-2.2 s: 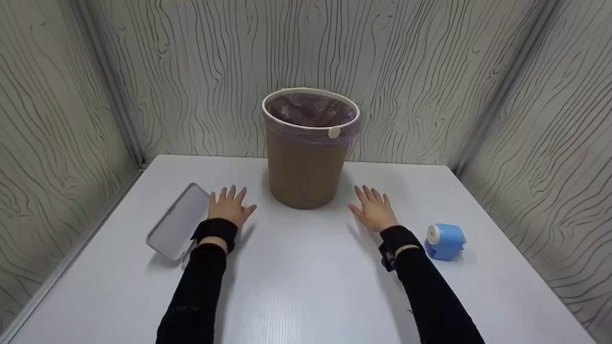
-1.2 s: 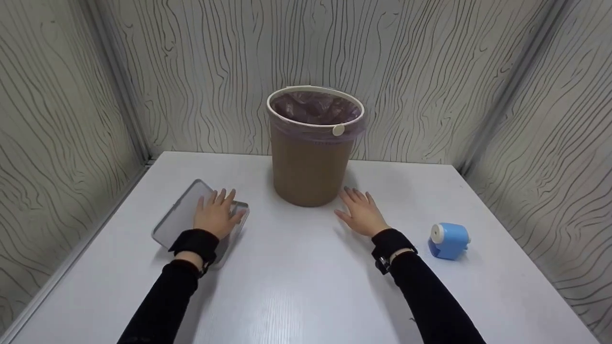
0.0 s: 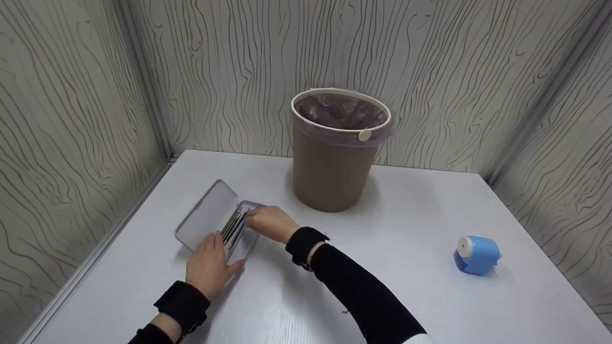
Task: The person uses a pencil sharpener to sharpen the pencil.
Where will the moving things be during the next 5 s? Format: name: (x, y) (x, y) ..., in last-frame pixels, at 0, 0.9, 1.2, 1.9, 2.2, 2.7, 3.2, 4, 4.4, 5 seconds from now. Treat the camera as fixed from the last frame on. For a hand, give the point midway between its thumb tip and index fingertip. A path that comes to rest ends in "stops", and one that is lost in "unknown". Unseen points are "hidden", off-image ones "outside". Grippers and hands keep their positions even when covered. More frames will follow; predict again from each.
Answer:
dark green pencil: hidden hidden hidden hidden hidden hidden hidden hidden (248, 217) (299, 216)
left hand: (238, 255) (238, 258) (238, 260) (238, 263) (239, 262) (240, 261) (241, 262) (240, 261) (246, 257) (292, 236)
right hand: (258, 234) (246, 236) (244, 236) (239, 242) (237, 244) (240, 244) (241, 244) (253, 235) (262, 228) (305, 221)

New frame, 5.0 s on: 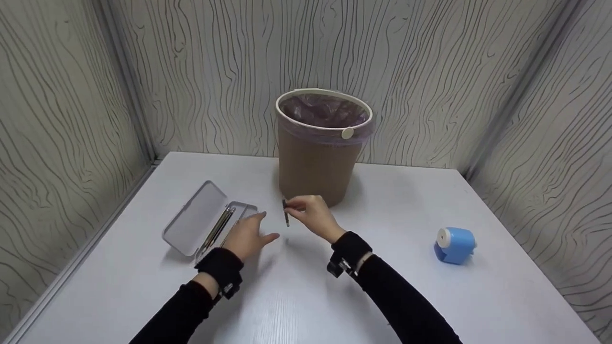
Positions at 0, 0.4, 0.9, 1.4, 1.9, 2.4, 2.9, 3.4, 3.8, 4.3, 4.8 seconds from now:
dark green pencil: (286, 213) (313, 213) (328, 218) (330, 221) (324, 229) (324, 235) (324, 234) (322, 238) (323, 237) (306, 238) (302, 240)
left hand: (279, 233) (310, 231) (334, 241) (334, 244) (319, 246) (319, 250) (322, 249) (321, 248) (317, 247) (303, 249) (299, 250)
right hand: (292, 217) (320, 219) (334, 226) (337, 230) (347, 231) (345, 239) (346, 244) (342, 248) (348, 246) (393, 236) (442, 246)

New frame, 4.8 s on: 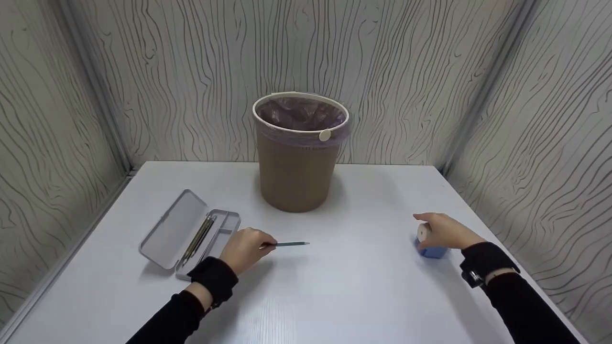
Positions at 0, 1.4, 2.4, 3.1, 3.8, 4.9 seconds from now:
blue hand-crank pencil sharpener: (431, 242) (372, 237) (318, 250) stops
right hand: (422, 241) (382, 241) (328, 255) stops

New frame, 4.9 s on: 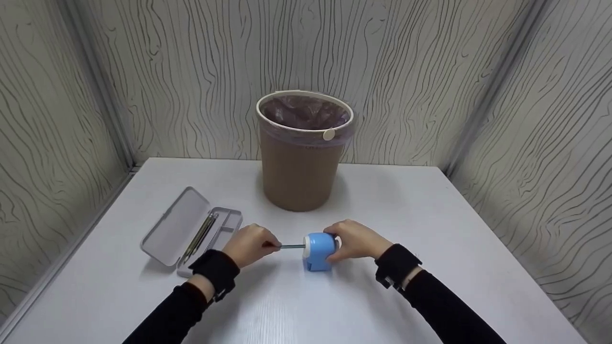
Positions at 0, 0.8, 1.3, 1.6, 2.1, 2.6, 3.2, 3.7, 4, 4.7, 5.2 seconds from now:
dark green pencil: (287, 247) (289, 246) (290, 246) (292, 247) (295, 247) (295, 246) (295, 246) (297, 247) (300, 248) hidden hidden
left hand: (287, 256) (290, 256) (293, 256) (294, 256) (298, 256) (298, 255) (299, 256) (305, 256) (320, 254) (327, 258) (321, 257)

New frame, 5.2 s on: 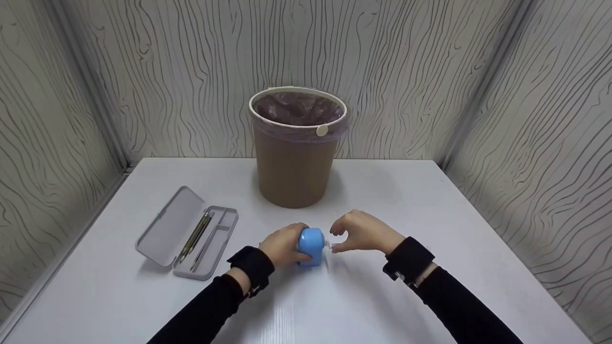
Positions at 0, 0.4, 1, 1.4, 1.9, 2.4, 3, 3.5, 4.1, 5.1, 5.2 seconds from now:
right hand: (339, 252) (343, 253) (340, 243) (341, 239) (339, 234) (335, 240) (339, 256) (336, 262) (338, 269) (341, 259) (341, 256)

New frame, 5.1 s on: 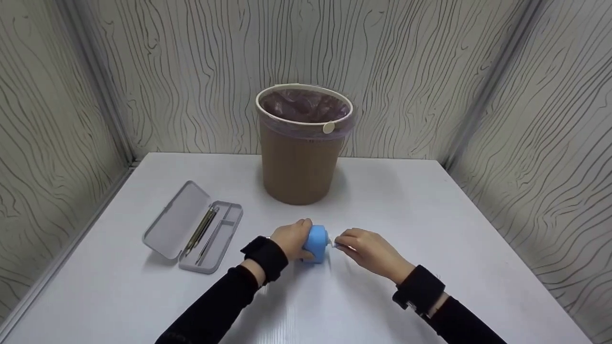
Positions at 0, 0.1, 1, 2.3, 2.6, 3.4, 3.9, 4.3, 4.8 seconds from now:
right hand: (345, 255) (345, 253) (342, 231) (338, 242) (340, 253) (341, 265) (344, 265) (347, 255) (347, 244)

